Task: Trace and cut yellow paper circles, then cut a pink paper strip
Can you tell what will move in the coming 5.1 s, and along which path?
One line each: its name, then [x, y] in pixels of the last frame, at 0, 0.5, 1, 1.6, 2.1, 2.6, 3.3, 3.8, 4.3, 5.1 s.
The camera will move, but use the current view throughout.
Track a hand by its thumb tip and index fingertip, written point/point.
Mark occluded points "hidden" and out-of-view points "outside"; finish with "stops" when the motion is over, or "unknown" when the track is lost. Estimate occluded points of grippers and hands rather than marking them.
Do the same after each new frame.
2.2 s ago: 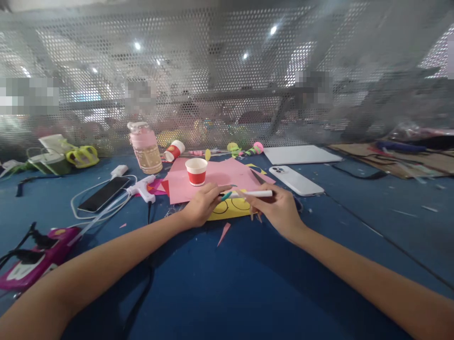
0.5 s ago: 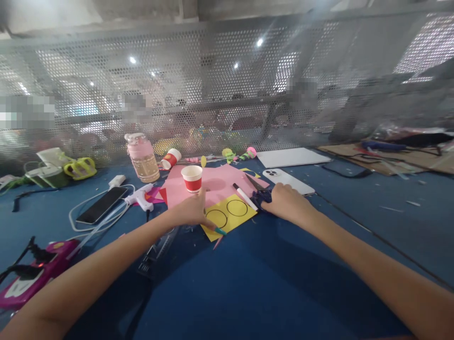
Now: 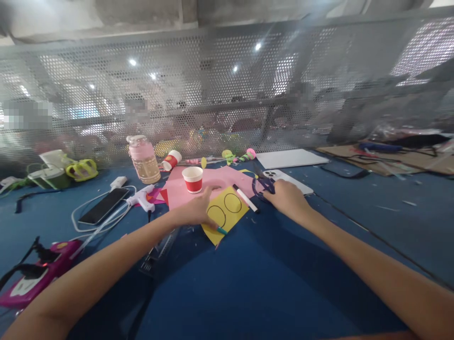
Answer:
blue-handled scissors: [264, 183] [259, 185] [250, 202] [252, 205] [254, 205] [253, 206] [255, 210] [255, 211] [256, 197] [256, 193]
yellow paper with traced circle: [226, 211] [202, 157] [203, 157] [215, 170] [216, 173] [221, 177] [229, 173] [232, 179] [223, 169] [230, 196]
yellow paper square with traced circle: hidden hidden hidden hidden hidden hidden [207, 199] [210, 204] [210, 240] [210, 240]
left hand: [219, 229]/[221, 189] [201, 179]/[197, 139] [199, 178]/[198, 139] [207, 194]/[213, 154] [206, 196]/[214, 155] [210, 201]/[221, 161] [209, 196]/[222, 168] [213, 204]/[227, 175] [211, 187]/[219, 168] [217, 194]/[212, 174]
right hand: [264, 192]/[267, 192] [256, 182]/[244, 196] [249, 200]/[243, 205] [237, 201]/[247, 210] [234, 207]/[246, 212] [233, 206]/[244, 214] [233, 206]/[246, 216] [234, 208]/[243, 218] [246, 194]/[253, 207] [240, 199]/[248, 199]

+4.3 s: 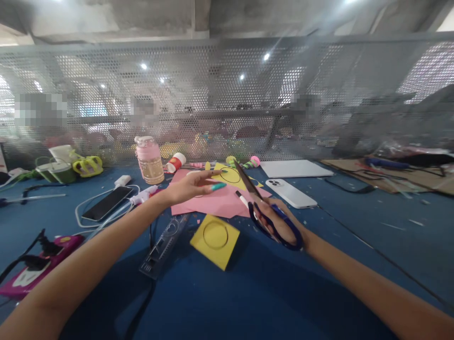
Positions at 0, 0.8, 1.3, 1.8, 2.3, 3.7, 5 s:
blue-handled scissors: [261, 205] [261, 201] [260, 201] [253, 213] [253, 217] [260, 217] [261, 216]
yellow paper with traced circle: [229, 175] [234, 202] [227, 203] [208, 173] [216, 176] [226, 182] [230, 186]
left hand: [216, 192]/[225, 173] [222, 199]/[217, 179] [230, 211]/[222, 200] [209, 172]/[205, 179] [222, 182]/[217, 188] [234, 189]/[227, 196] [237, 192]/[229, 204]
right hand: [252, 201]/[257, 215] [245, 206]/[253, 206] [245, 202]/[250, 207] [248, 211]/[242, 220] [247, 212]/[239, 224] [244, 210]/[250, 225] [247, 209]/[247, 221]

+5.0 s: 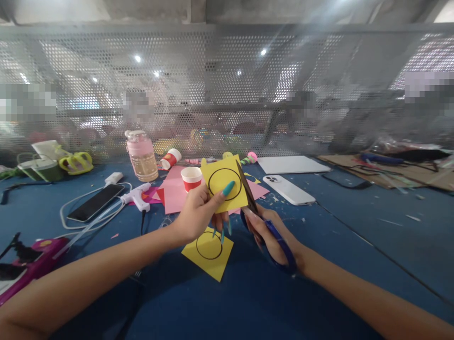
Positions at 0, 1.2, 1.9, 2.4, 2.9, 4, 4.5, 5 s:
left hand: [233, 190]/[224, 203] [233, 190]/[225, 204] [236, 191]/[223, 204] [236, 190]/[221, 211] [235, 192]/[219, 212] [235, 192]/[216, 205] [229, 194]/[211, 207] [229, 194]/[211, 207]
right hand: [244, 208]/[243, 221] [244, 210]/[245, 224] [246, 208]/[247, 221] [245, 209]/[251, 226] [246, 210]/[249, 223] [243, 209]/[246, 222] [242, 208]/[239, 219] [242, 206]/[247, 222]

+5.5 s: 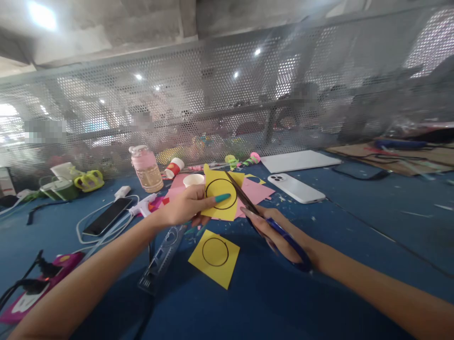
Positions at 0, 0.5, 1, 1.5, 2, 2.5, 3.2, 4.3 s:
left hand: [228, 201]/[211, 213] [226, 203]/[206, 218] [228, 207]/[207, 222] [233, 210]/[209, 224] [229, 210]/[208, 223] [227, 208]/[207, 224] [230, 198]/[224, 205] [228, 197]/[226, 195]
right hand: [243, 211]/[255, 227] [244, 213]/[255, 229] [248, 216]/[256, 229] [250, 217]/[253, 230] [246, 217]/[252, 231] [246, 217]/[254, 230] [248, 212]/[255, 226] [245, 213]/[253, 226]

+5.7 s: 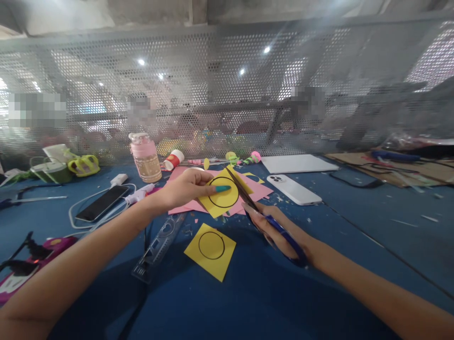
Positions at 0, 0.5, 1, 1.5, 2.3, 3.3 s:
left hand: [227, 192]/[219, 196] [225, 197]/[215, 200] [222, 197]/[214, 200] [223, 197]/[213, 200] [222, 202]/[223, 205] [228, 195]/[230, 183]
right hand: [242, 216]/[237, 216] [244, 213]/[241, 222] [242, 213]/[244, 224] [242, 222]/[234, 216] [241, 222]/[233, 215] unknown

